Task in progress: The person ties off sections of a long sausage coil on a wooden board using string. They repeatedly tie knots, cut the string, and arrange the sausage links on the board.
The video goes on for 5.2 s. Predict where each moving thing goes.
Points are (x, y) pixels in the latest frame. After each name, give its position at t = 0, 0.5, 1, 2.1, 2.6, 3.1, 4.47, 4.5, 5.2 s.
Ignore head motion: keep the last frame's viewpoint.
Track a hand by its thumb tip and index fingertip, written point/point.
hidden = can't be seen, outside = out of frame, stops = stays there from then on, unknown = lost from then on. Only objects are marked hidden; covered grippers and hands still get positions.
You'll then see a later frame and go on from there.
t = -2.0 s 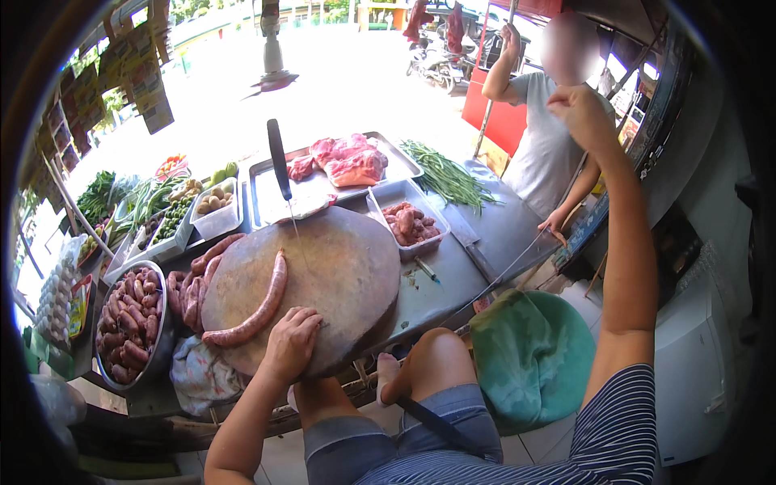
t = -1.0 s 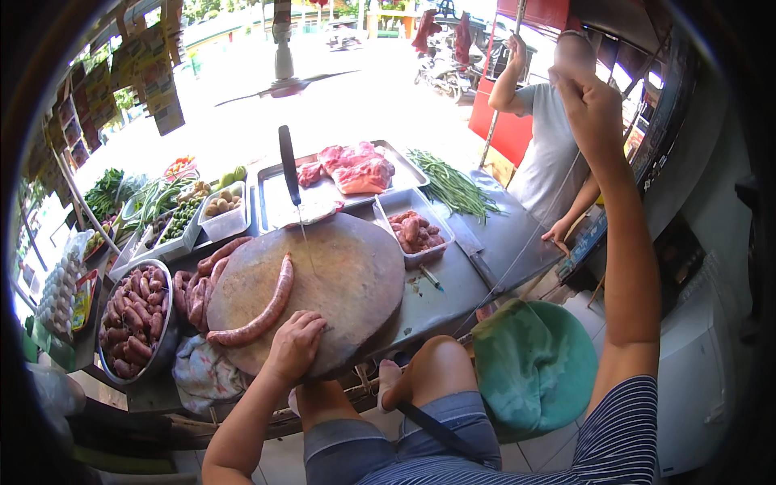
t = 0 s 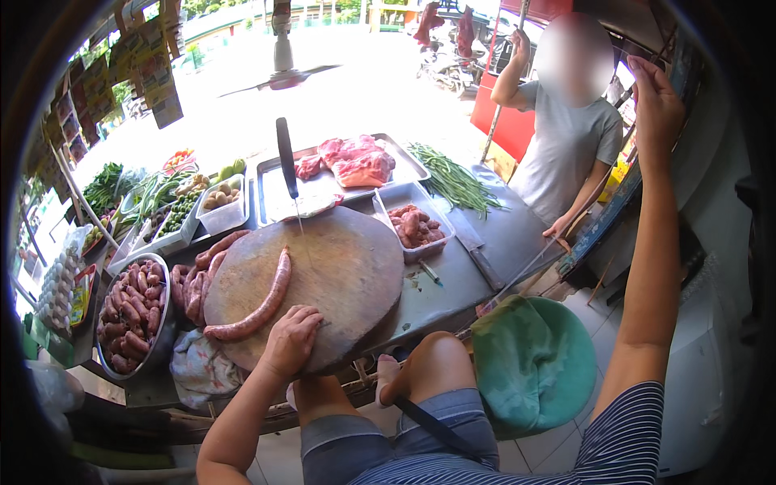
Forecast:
thin white string: (565, 227) (555, 232) (552, 234) (549, 234) (570, 263) (481, 286) (399, 299) (402, 298) (459, 260)
right hand: (635, 61)/(630, 53) (622, 49)/(617, 44) (620, 50)/(615, 44) (611, 51)/(607, 49) (649, 62)/(646, 59) (451, 208)/(451, 199) (414, 296)/(413, 294) (415, 295)/(413, 293) (474, 262)/(473, 258)

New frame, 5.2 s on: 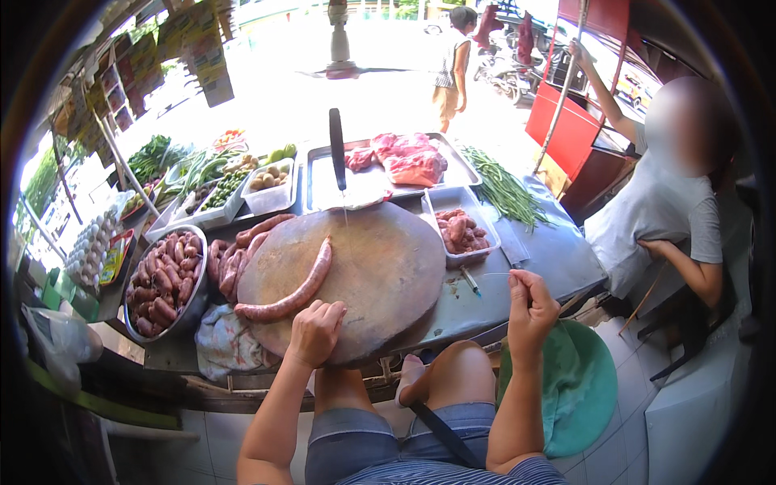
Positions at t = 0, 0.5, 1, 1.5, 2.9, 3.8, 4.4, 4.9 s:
thin white string: (501, 274) (522, 279) (510, 277) (515, 279) (524, 280) (416, 362) (368, 337) (407, 315)
left hand: (343, 313)/(341, 311) (340, 314)/(340, 310) (341, 315)/(340, 311) (342, 314)/(340, 312) (347, 315)/(348, 309) (415, 341)/(418, 312) (375, 352)/(387, 349) (419, 334)/(433, 334)
right hand: (515, 278)/(514, 273) (534, 286)/(534, 281) (522, 282)/(522, 278) (527, 283)/(526, 280) (537, 291)/(534, 284) (430, 343)/(426, 326) (407, 327)/(401, 309) (425, 337)/(415, 331)

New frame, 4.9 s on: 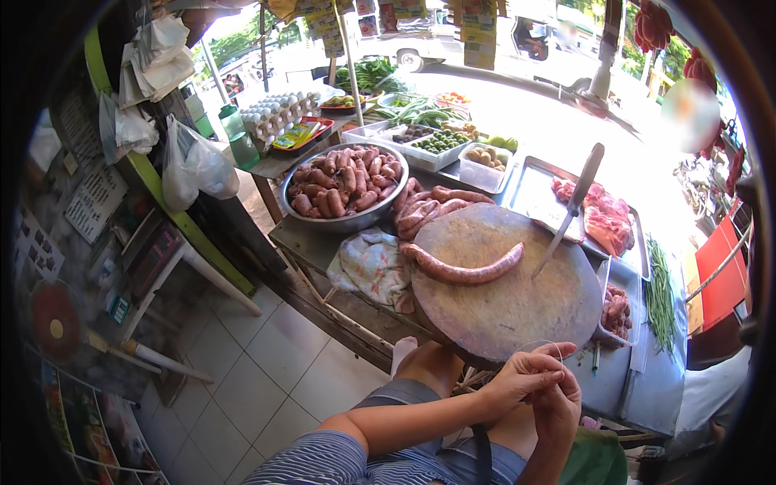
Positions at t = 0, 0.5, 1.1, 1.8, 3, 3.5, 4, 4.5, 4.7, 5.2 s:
thin white string: (557, 352) (547, 354) (544, 354) (550, 389) (540, 395) (529, 372) (535, 369) (546, 387) (521, 392) (554, 316)
left hand: (558, 373)/(565, 380) (565, 389)/(569, 396) (560, 390)/(561, 397) (553, 406)/(545, 419) (537, 395)/(540, 388) (525, 377)/(524, 382) (538, 406)/(555, 374) (533, 384)/(551, 389) (518, 358)/(537, 375) (67, 370)/(90, 328)
right hand: (555, 378)/(549, 369) (564, 391)/(553, 384) (560, 391)/(558, 392) (565, 390)/(565, 389) (544, 396)/(542, 396) (529, 392)/(537, 379) (529, 380)/(526, 383) (524, 409)/(527, 402) (532, 400)/(532, 388) (568, 293)/(563, 291)

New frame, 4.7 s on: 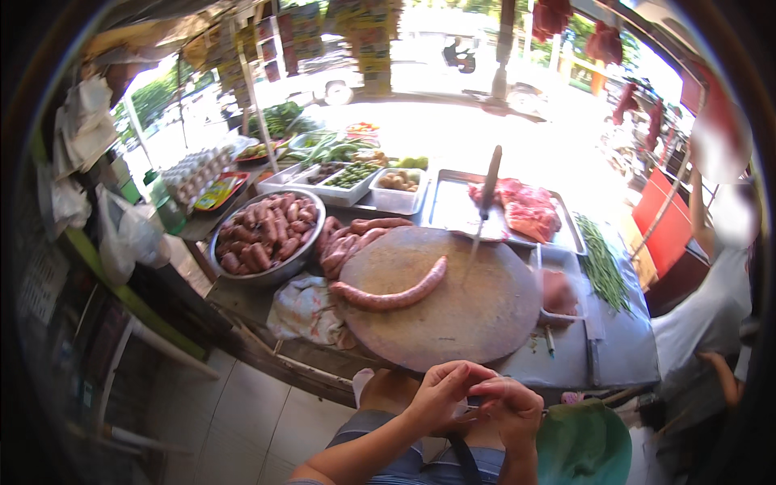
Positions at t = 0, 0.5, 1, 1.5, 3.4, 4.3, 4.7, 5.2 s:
thin white string: (475, 395) (494, 315) hidden hidden hidden hidden hidden hidden
right hand: (488, 399)/(485, 389) (502, 290)/(498, 289) (489, 293)/(492, 286) (484, 296)/(490, 287) stops

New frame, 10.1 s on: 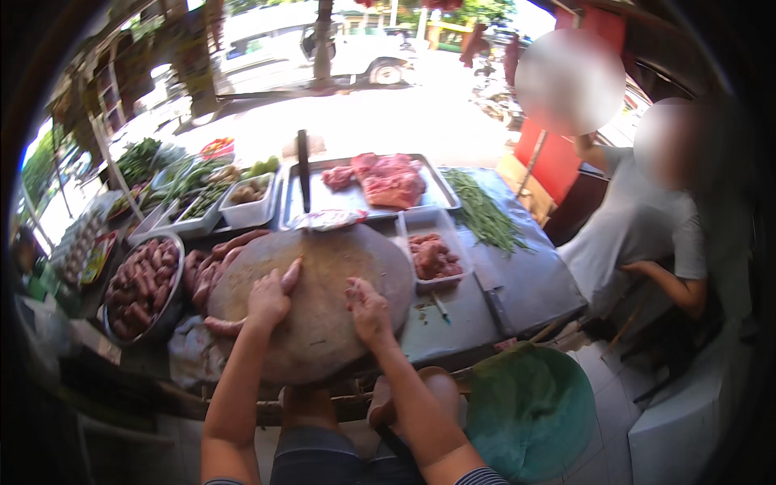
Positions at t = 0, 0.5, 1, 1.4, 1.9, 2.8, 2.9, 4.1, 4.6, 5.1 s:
long curved pink sausage: (261, 313) (185, 262) (249, 323) (266, 347) (269, 351) (269, 353) (269, 353) (265, 356) (263, 348) (272, 354)
thin white string: hidden hidden hidden (354, 334) (358, 338) (348, 342) (348, 342) hidden (352, 366) (361, 360)
left hand: (280, 295)/(275, 277) (183, 175)/(186, 186) (294, 319)/(290, 303) (322, 368)/(320, 344) (323, 375)/(321, 348) (340, 356)/(344, 323) (340, 356)/(344, 324) (355, 368)/(362, 379) (332, 337)/(335, 349) (348, 345)/(347, 352)
right hand: (349, 290)/(350, 280) (359, 286)/(357, 279) (361, 286)/(353, 281) (344, 341)/(337, 329) (355, 337)/(351, 337) (352, 356)/(357, 351) (352, 356)/(356, 353) (357, 369)/(360, 359) (435, 332)/(442, 303) (556, 311)/(550, 308)

